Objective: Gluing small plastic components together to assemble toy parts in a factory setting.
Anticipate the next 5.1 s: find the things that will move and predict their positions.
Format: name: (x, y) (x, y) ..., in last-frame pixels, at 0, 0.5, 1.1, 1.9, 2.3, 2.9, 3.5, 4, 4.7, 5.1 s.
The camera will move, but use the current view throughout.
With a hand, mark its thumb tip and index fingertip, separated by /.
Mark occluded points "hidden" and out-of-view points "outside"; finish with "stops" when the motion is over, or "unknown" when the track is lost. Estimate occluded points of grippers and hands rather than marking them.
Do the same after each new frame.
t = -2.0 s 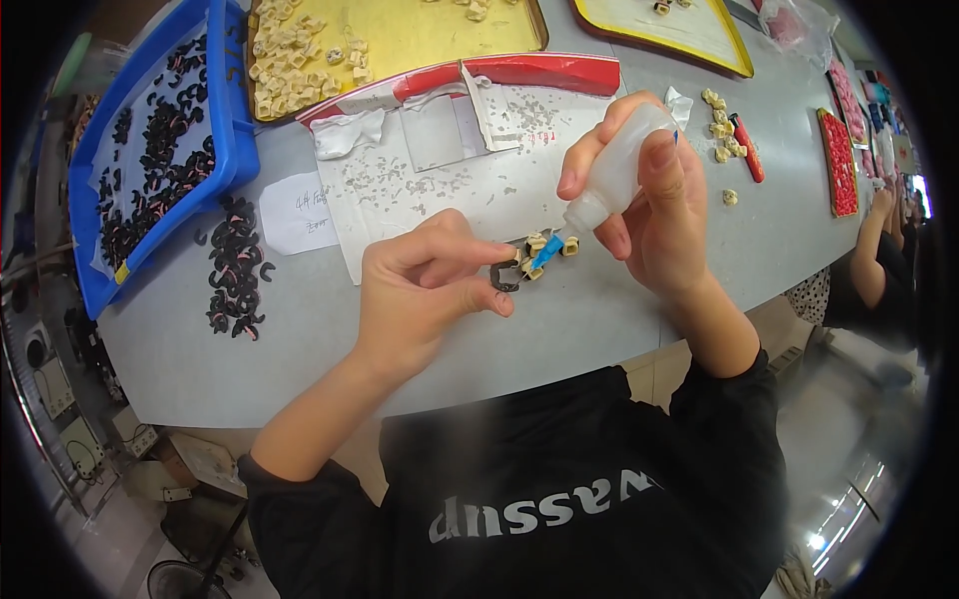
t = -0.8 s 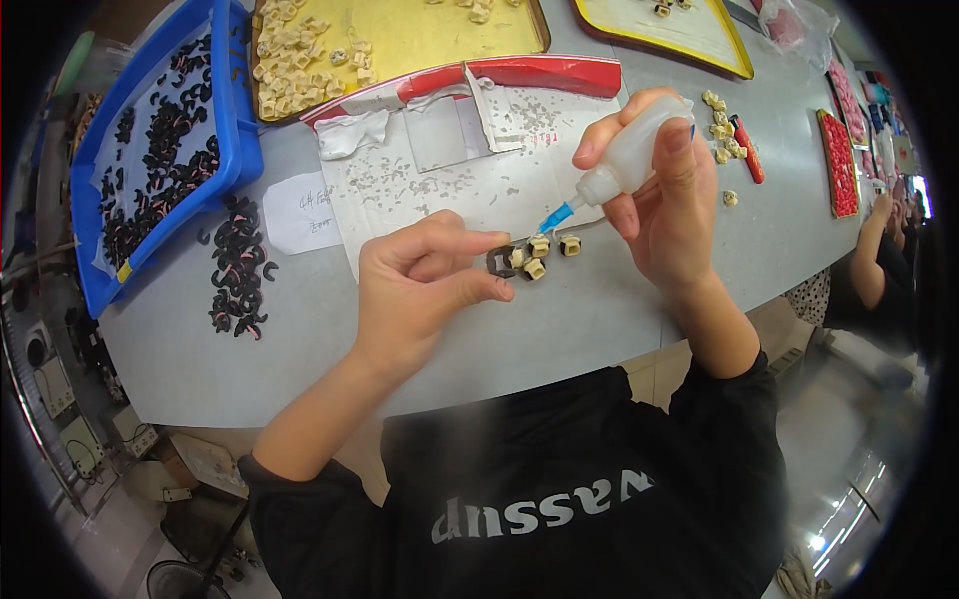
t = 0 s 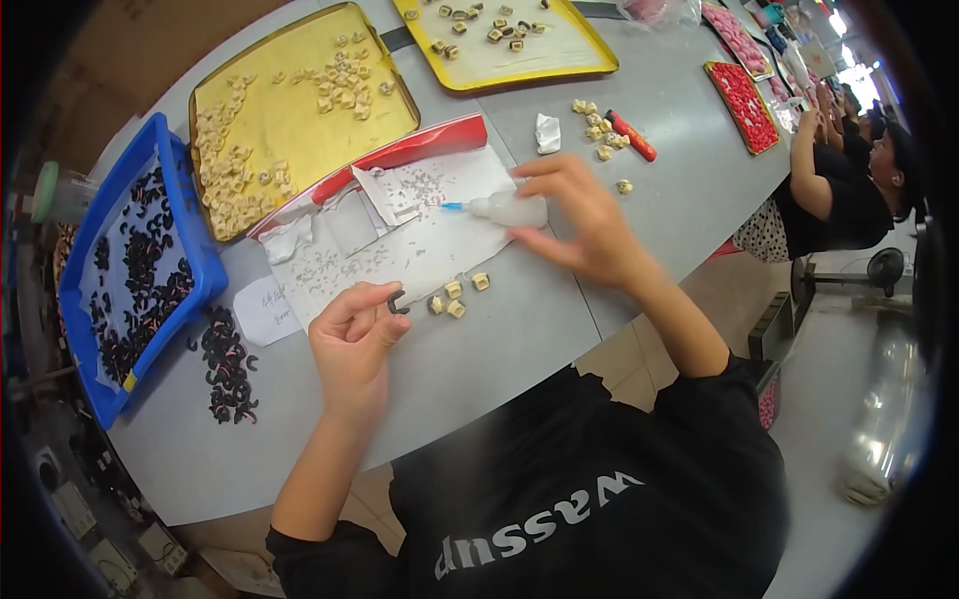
black curved plastic hair piece: (394, 302) (404, 297) (380, 300) (398, 318) (406, 335) (417, 352) hidden hidden hidden hidden
cream plastic toy head: hidden hidden (404, 224) (405, 309) (411, 326) (426, 347) (464, 407) (470, 421) (469, 425) (414, 358)
left hand: (414, 321)/(395, 286) (421, 316)/(405, 282) (401, 316)/(375, 280) (414, 329)/(387, 302) (416, 334)/(396, 315) (436, 345)/(414, 327) (456, 405)/(450, 405) (469, 403)/(462, 415) (463, 409)/(456, 429) (432, 398)/(391, 332)
right hand: (528, 221)/(534, 195) (600, 142)/(613, 134) (425, 226)/(401, 207) (415, 310)/(411, 276) (424, 330)/(425, 263) (436, 353)/(439, 267) (490, 417)/(457, 311) (496, 428)/(463, 321) (491, 430)/(455, 326) (441, 361)/(397, 284)

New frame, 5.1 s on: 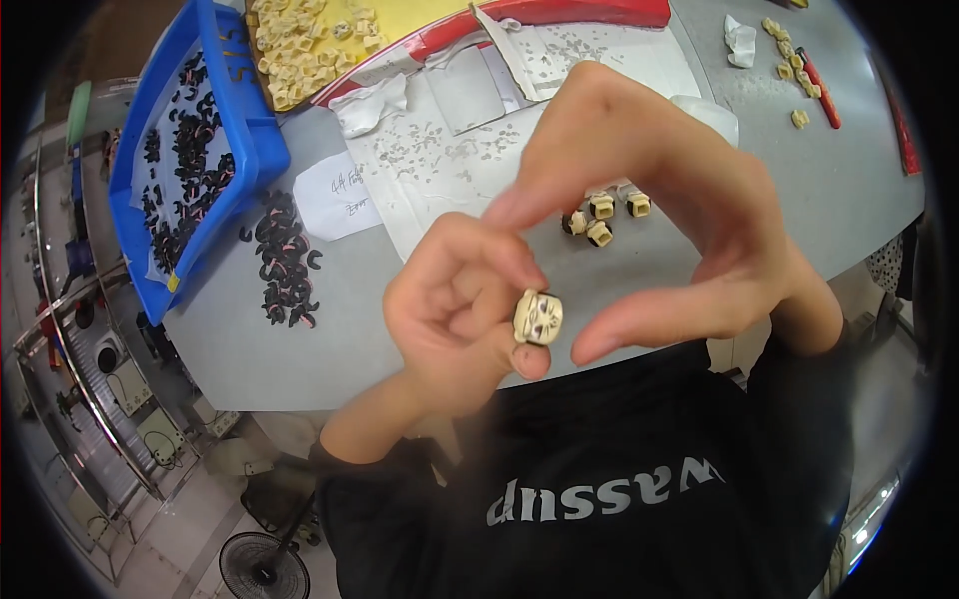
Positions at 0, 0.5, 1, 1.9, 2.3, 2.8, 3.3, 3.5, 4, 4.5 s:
black curved plastic hair piece: hidden (539, 305) (547, 283) (555, 263) (549, 264) hidden hidden hidden (570, 208) (579, 213)
cream plastic toy head: (538, 317) (560, 293) (571, 279) (580, 259) (574, 260) (549, 241) (573, 213) (572, 205) (580, 203) (589, 205)
left hand: (551, 385)/(510, 267) (541, 312)/(559, 220) (559, 292)/(574, 254) (572, 267)/(592, 250) (563, 273)/(587, 252) (551, 253)/(579, 232) (562, 244)/(555, 207) (554, 226)/(553, 198) (564, 221)/(571, 191) (572, 222)/(583, 193)
right hand: (582, 338)/(544, 205) (576, 340)/(538, 277) (554, 307)/(547, 248) (574, 259)/(543, 228) (570, 269)/(551, 230) (567, 245)/(525, 212) unknown

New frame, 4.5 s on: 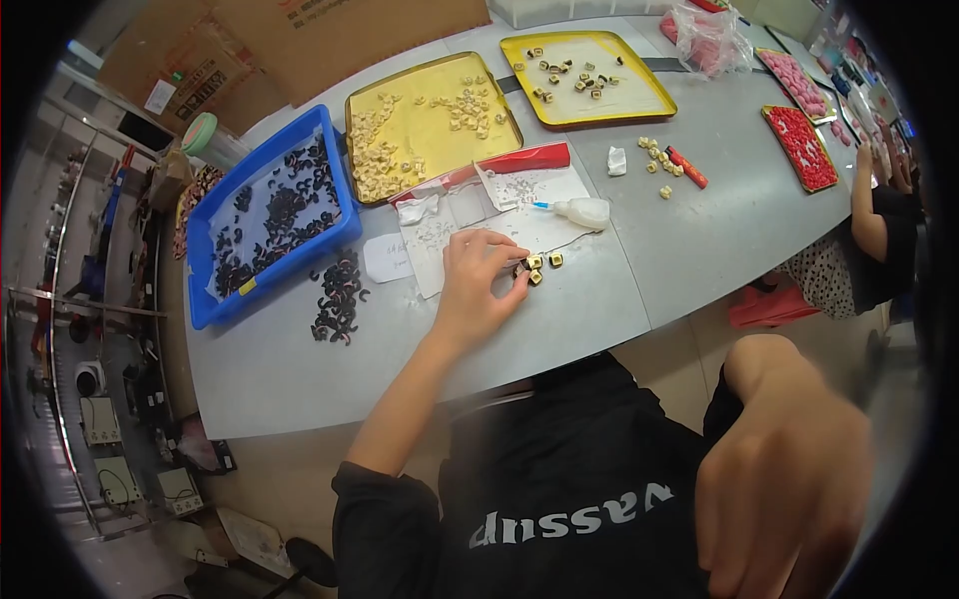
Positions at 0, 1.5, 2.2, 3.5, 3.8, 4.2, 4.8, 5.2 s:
translucent glue bottle with blue nozzle: (584, 213) (584, 213) (587, 209) (546, 169) (551, 193) (573, 191) (556, 208) (552, 214)
black curved plastic hair piece: hidden hidden (282, 318) (502, 246) (509, 266) (499, 269) (493, 286) (494, 290)
left hand: (521, 280)/(524, 259) outside (299, 339)/(282, 323) (493, 248)/(502, 234) (499, 275)/(503, 255) (494, 282)/(483, 264) (516, 307)/(473, 245) (518, 313)/(474, 251)

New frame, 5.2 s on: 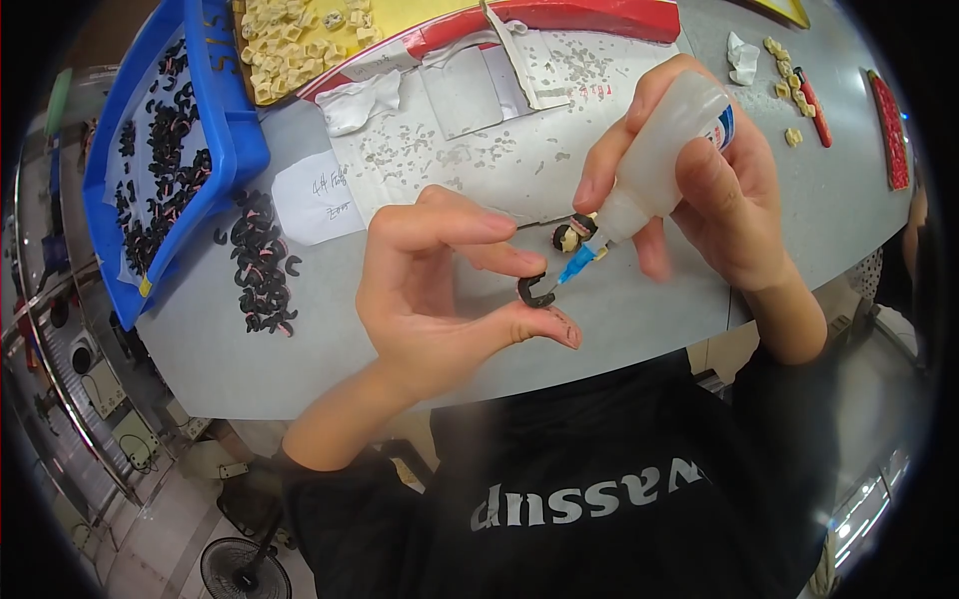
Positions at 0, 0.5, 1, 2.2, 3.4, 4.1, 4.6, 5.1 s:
translucent glue bottle with blue nozzle: (665, 153) (666, 154) (672, 155) (684, 137) (720, 143) stops
black curved plastic hair piece: (527, 294) (527, 295) (528, 300) (528, 296) (483, 254) (435, 227) (477, 221) (497, 244)
cream plastic toy head: hidden hidden hidden hidden hidden (748, 66) (532, 194) (514, 246)
left hand: (568, 341)/(495, 234) (568, 339)/(501, 236) (571, 350)/(505, 241) (576, 353)/(496, 221) (530, 294)/(436, 187) (484, 251)/(385, 195) (523, 250)/(426, 195) (532, 275)/(451, 225)
right hand: (712, 135)/(631, 107) (708, 135)/(631, 107) (722, 138)/(635, 110) (739, 135)/(648, 93) (788, 139)/(799, 122) (778, 71)/(755, 27) (553, 197)/(537, 166) (535, 248)/(515, 202)

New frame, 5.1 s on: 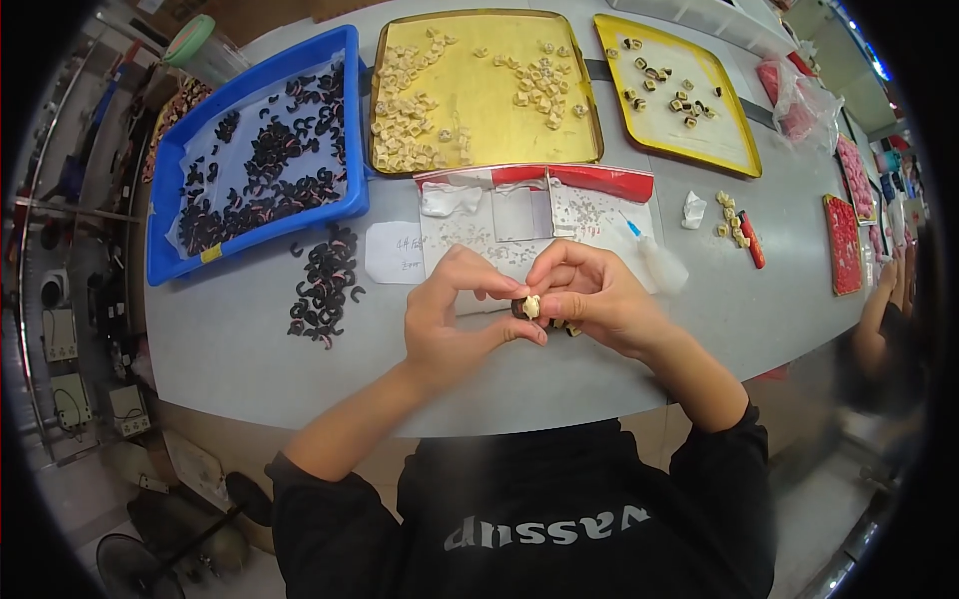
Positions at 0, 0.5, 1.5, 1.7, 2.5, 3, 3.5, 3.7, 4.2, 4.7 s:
black curved plastic hair piece: (518, 308) (520, 317) (529, 346) (537, 359) hidden hidden (511, 340) (515, 336) (525, 324) (526, 331)
cream plastic toy head: (532, 307) (532, 318) (538, 350) (544, 371) (541, 429) (540, 435) (515, 360) (510, 333) (528, 336) (536, 345)
left hand: (535, 333)/(503, 285) (534, 332)/(511, 287) (550, 364)/(534, 322) (550, 360)/(540, 336) (553, 390)/(546, 390) (543, 399)/(546, 397) (550, 367)/(526, 320) (529, 349)/(517, 296) (521, 333)/(541, 298) (521, 332)/(547, 292)
right hand: (545, 308)/(536, 284) (541, 320)/(543, 281) (545, 354)/(554, 293) (562, 382)/(561, 296) (565, 421)/(562, 326) (562, 424)/(559, 327) (546, 362)/(559, 297) (559, 332)/(568, 288) (549, 345)/(536, 308) (540, 343)/(531, 305)

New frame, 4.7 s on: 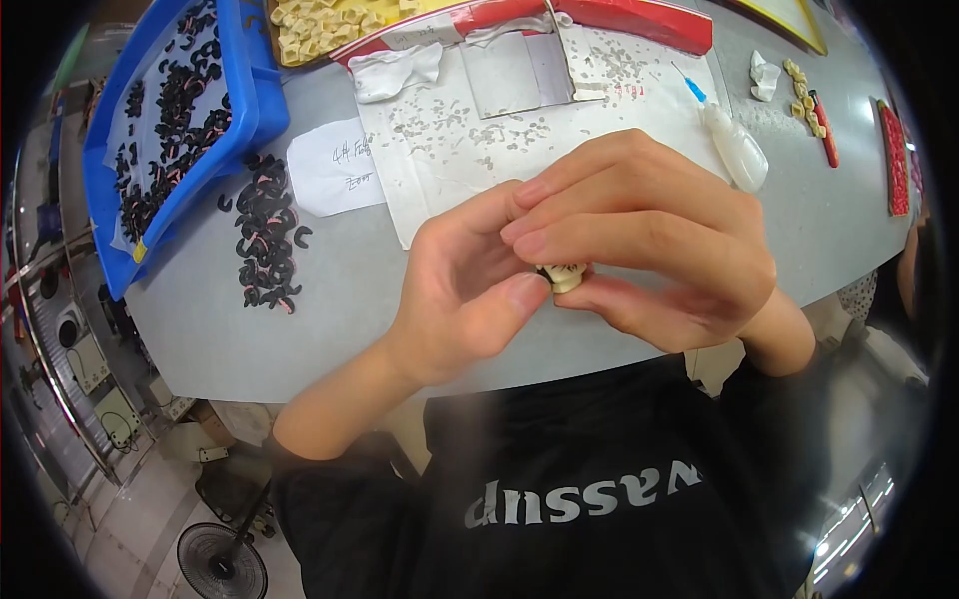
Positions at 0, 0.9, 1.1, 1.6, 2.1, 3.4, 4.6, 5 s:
cream plastic toy head: (563, 276) (579, 281) (576, 284) (563, 273) (532, 260) (626, 181) hidden hidden
bunch of cream and black toy heads: (643, 218) (643, 218) (643, 218) (643, 218) (643, 218) (643, 218) hidden outside
left hand: (537, 280)/(576, 198) (548, 282)/(586, 208) (544, 288)/(583, 212) (540, 282)/(576, 205) (541, 303)/(587, 195) (271, 309)/(241, 282) (278, 292)/(243, 274) (270, 295)/(248, 277)
right hand: (571, 293)/(550, 236) (583, 287)/(557, 239) (580, 293)/(556, 245) (585, 276)/(561, 242) (560, 292)/(534, 273) (718, 188)/(732, 132) outside unknown

